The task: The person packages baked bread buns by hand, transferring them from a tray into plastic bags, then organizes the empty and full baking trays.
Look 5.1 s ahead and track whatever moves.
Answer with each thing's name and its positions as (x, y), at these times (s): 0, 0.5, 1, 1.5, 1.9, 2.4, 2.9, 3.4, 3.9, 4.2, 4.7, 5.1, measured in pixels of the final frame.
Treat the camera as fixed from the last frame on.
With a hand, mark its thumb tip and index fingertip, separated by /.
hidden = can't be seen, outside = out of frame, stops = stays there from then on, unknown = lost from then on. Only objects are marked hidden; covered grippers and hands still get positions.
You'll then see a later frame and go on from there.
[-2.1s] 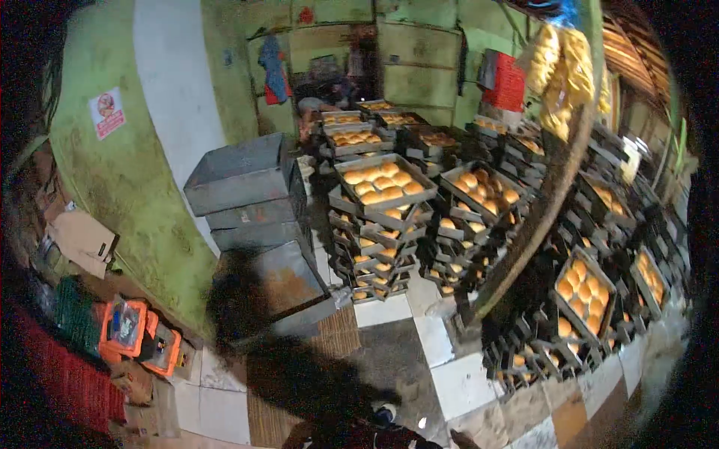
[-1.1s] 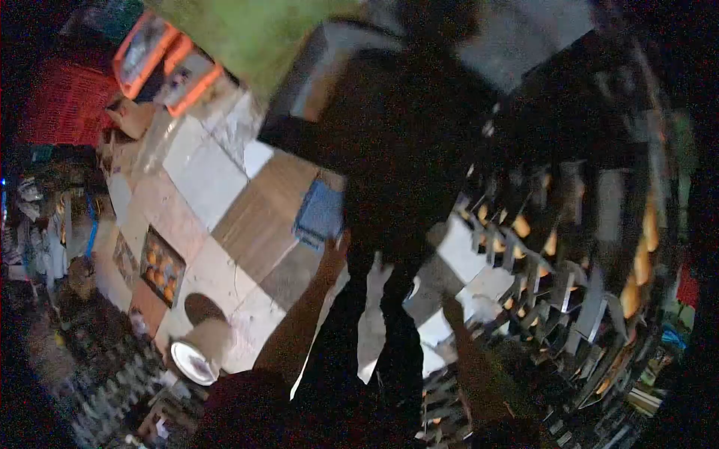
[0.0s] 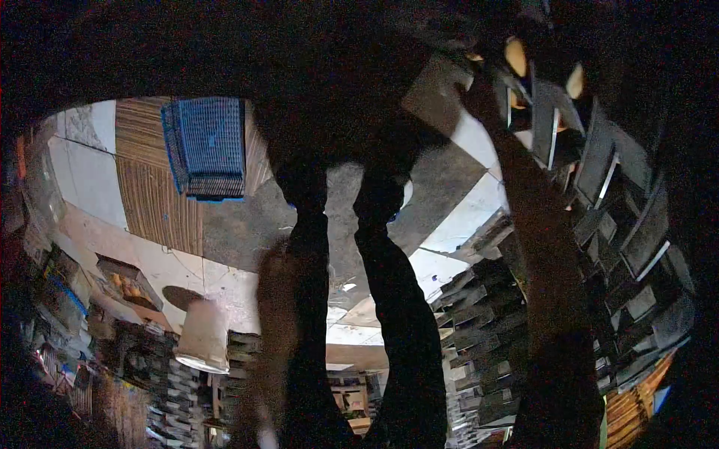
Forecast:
stack of metal baking trays with buns: (595, 157) (559, 128) (535, 118) (460, 163) (381, 256) (308, 301) (278, 345) (260, 346) (279, 443) stops
left hand: (295, 258)/(288, 237) (384, 295)/(381, 283) (362, 298)/(362, 288) (338, 365)/(340, 355) (316, 365)/(315, 357) (274, 371)/(274, 365) (250, 378)/(246, 370) (194, 349)/(191, 343) (187, 347)/(184, 340) (191, 352)/(188, 344) (201, 357)/(198, 346) (211, 360)/(211, 349)
right hand: (452, 81)/(472, 62) (435, 58)/(441, 42) (422, 112)/(439, 107) (379, 191)/(381, 180) (324, 253)/(341, 237) (296, 284)/(307, 276) (278, 305)/(289, 298) (254, 319)/(266, 311) (227, 345)/(229, 338) (214, 369)/(219, 363) (220, 373)/(218, 368) (217, 373)/(218, 373)

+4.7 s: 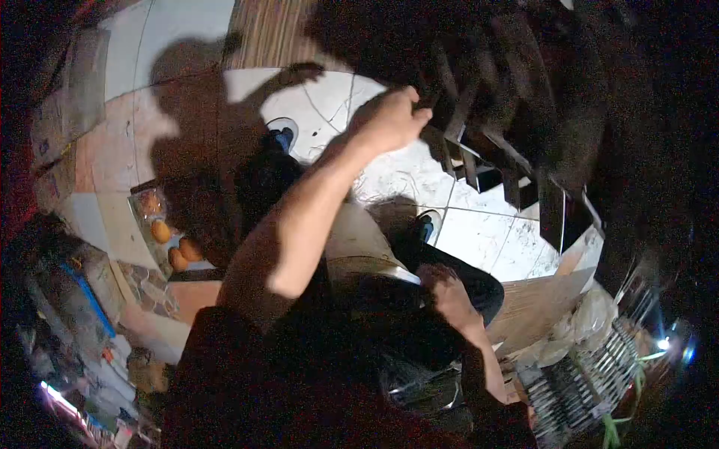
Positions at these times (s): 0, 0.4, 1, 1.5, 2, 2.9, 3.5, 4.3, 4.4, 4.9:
pile of printed plastic bags: (395, 287) (376, 298) (397, 268) (441, 323) (444, 297) stops
clear plastic bag: hidden hidden hidden hidden (484, 419) outside hidden (487, 335) (502, 362) (505, 383)
left hand: (432, 113)/(414, 101) (420, 209)/(408, 195) (446, 263)/(428, 252) (455, 358)/(466, 332) (462, 385)/(458, 375) (500, 444)/(501, 430) unknown
right hand: (426, 288)/(421, 271) (414, 298)/(417, 297) (423, 285)/(429, 278) (491, 348)/(493, 341) (507, 448)/(504, 448) unknown

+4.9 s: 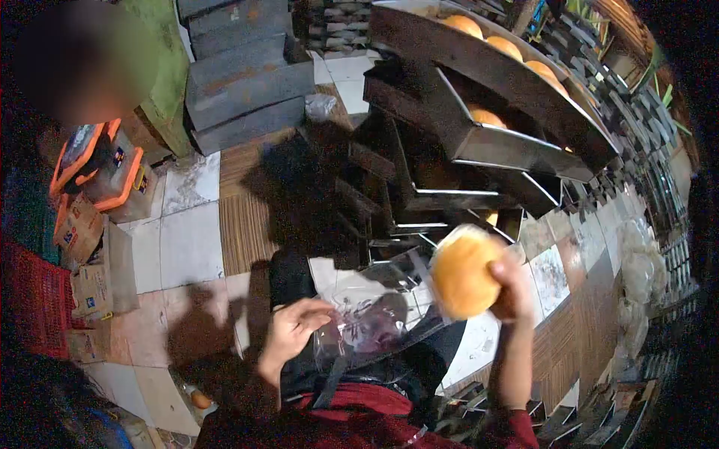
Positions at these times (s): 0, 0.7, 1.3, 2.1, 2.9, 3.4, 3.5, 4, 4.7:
clear plastic bag: (376, 314) (346, 261) (383, 273) (319, 269) (369, 277) (309, 332) (306, 330) (305, 306) (442, 147)
golden bread bun: (465, 273) (361, 328) (379, 318) (308, 255) (365, 296) (312, 342) (308, 334) (305, 306) (433, 156)
left hand: (328, 316)/(327, 310) (351, 283)/(316, 248) (381, 327)/(354, 277) (266, 241)/(297, 238) (361, 401)/(393, 406) (279, 313)/(279, 317) (277, 321)/(275, 318) (271, 305)/(268, 301) (282, 342)/(279, 332)
right hand: (494, 268)/(477, 241) (357, 374)/(367, 330) (351, 421)/(348, 334) (351, 338)/(358, 326) (352, 304)/(362, 256) (311, 307)/(314, 321) (315, 314)/(320, 319) (343, 287)/(344, 301) (520, 192)/(518, 110)

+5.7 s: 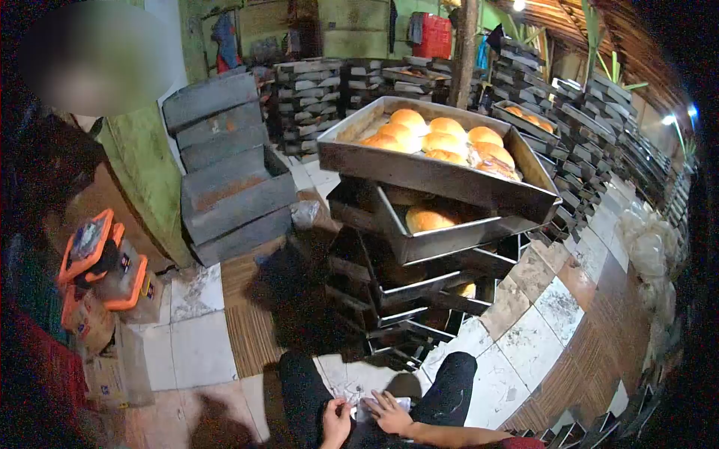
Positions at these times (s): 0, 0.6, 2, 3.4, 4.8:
clear plastic bag: hidden (365, 392) (363, 355) (363, 379) (323, 354)
golden bread bun: (444, 156) (444, 156) hidden (454, 324) (308, 346)
left hand: (348, 405)/(344, 401) (330, 397)/(360, 401) (300, 392)/(305, 387) (306, 388)/(313, 384) (259, 348)/(294, 336)
right hand: (378, 418)/(369, 407) (371, 401)/(363, 392) (363, 348)/(366, 342) (444, 314)/(426, 283) outside/(349, 442)

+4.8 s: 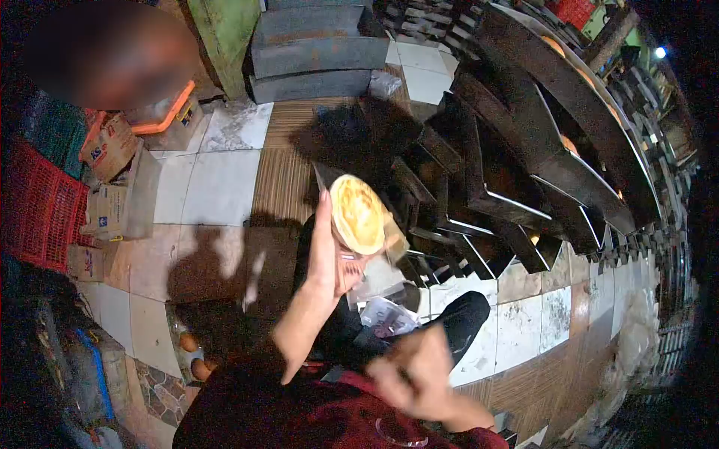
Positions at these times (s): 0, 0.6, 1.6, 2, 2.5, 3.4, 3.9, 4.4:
clear plastic bag: (359, 230) (345, 224) (349, 312) (329, 283) (368, 253) (600, 104) stops
golden bread bun: (357, 214) (327, 199) (348, 314) (328, 283) (367, 256) (599, 103) stops
left hand: (318, 194)/(363, 194) (289, 186)/(338, 177) (334, 308)/(330, 304) (300, 276)/(302, 285) (280, 296)/(284, 284) (361, 303)/(364, 299) (355, 303)/(357, 301) (386, 314)/(379, 285)
right hand: (373, 369)/(389, 361) (378, 394)/(378, 372) (368, 302)/(368, 307) (372, 272)/(369, 285) (413, 306)/(419, 225) (377, 331)/(375, 321) (379, 332)/(369, 315) (398, 320)/(408, 297)

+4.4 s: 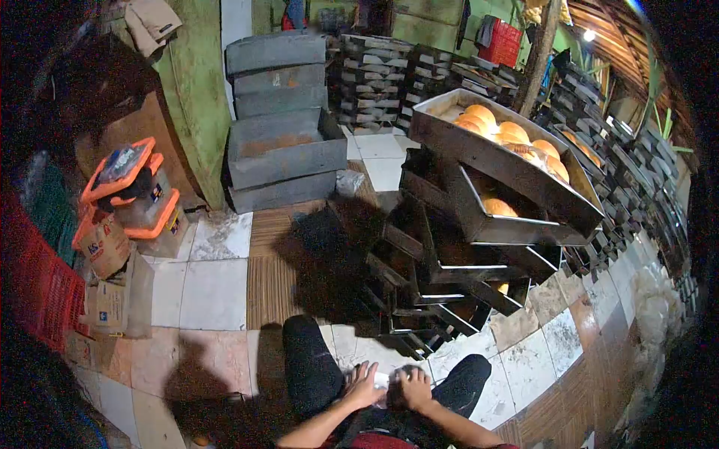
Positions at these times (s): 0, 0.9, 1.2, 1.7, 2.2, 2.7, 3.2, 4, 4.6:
clear plastic bag: hidden (400, 373) (395, 371) (392, 367) (395, 366) (393, 355) (323, 298) (339, 334) (327, 338)
left hand: (385, 386)/(374, 363) (374, 398)/(370, 380) (388, 391)/(389, 387) (388, 379)/(396, 354) (328, 355)/(355, 332) (367, 360)/(378, 351) (302, 325)/(316, 331) (288, 353)/(298, 348) (280, 363)/(285, 354)
right hand: (400, 390)/(404, 369) (409, 383)/(410, 375) (413, 377)/(414, 375) (420, 373)/(431, 326) (436, 376)/(433, 380) (440, 366)/(422, 355) (451, 102)/(453, 107) (450, 101)/(444, 120) (465, 104)/(459, 101)

